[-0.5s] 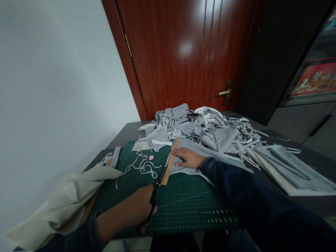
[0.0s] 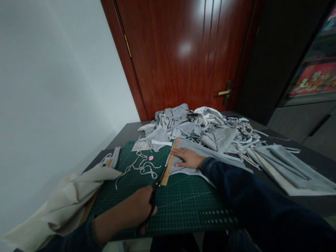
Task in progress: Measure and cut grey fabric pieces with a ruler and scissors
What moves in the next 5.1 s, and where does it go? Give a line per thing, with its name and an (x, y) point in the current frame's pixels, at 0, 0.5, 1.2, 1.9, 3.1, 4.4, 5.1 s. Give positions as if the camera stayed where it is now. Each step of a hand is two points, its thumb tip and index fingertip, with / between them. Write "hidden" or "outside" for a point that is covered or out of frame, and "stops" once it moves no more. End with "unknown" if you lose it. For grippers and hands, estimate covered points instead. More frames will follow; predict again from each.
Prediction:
black scissors: hidden (158, 183) (157, 183) (159, 178) (160, 175) (151, 163) (150, 157)

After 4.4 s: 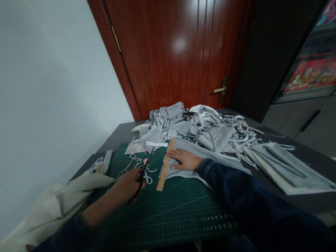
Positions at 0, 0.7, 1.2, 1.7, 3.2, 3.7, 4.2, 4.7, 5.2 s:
black scissors: (144, 169) (143, 163) (143, 163) (143, 163) (143, 163) (149, 183) (156, 182) (158, 179) (160, 180)
wooden ruler: (166, 164) (166, 163) (168, 164) hidden (143, 149) (139, 153) stops
left hand: (143, 180)/(143, 181) (157, 174)/(156, 173) (163, 181)/(161, 179) unknown
right hand: (172, 170)/(165, 156) (171, 171)/(164, 155) (171, 175)/(165, 158) stops

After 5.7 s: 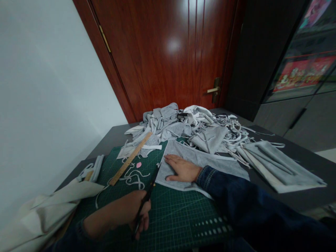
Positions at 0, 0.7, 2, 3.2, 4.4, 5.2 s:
black scissors: (152, 185) (153, 183) (155, 179) stops
left hand: (154, 210)/(148, 212) (155, 206)/(148, 213) (159, 202)/(153, 205) (158, 198)/(154, 200) (158, 207)/(146, 211) (157, 203)/(148, 206)

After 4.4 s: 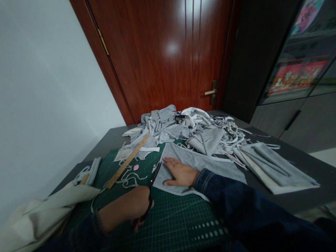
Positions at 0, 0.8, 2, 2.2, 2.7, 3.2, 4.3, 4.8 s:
black scissors: (152, 182) (153, 181) (154, 177) (154, 177) (154, 176) (155, 175) (156, 173) (157, 172)
left hand: (155, 211)/(143, 215) (154, 207)/(145, 210) (158, 198)/(148, 203) (158, 200)/(148, 202) unknown

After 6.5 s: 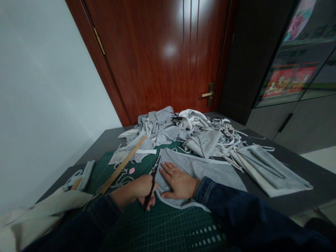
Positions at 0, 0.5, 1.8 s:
black scissors: (154, 174) (151, 181) (152, 178)
grey fabric panel: (194, 178) (193, 185) (192, 185)
left hand: (158, 198)/(151, 202) (155, 202)/(147, 208) (154, 201)/(146, 207)
right hand: (161, 200)/(159, 170) (160, 198)/(159, 168) (163, 174)/(158, 164)

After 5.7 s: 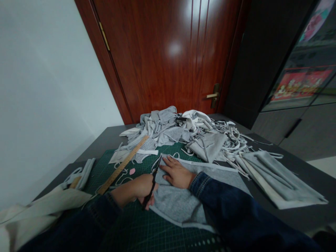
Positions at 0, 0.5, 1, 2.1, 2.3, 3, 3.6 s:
black scissors: (154, 175) hidden hidden hidden (157, 171) (156, 169) (144, 162)
right hand: (164, 179)/(159, 166) (165, 170)/(162, 158) (164, 171)/(163, 158) (162, 171)/(164, 156) (163, 171)/(163, 156) (163, 170)/(164, 156) (164, 168)/(166, 155)

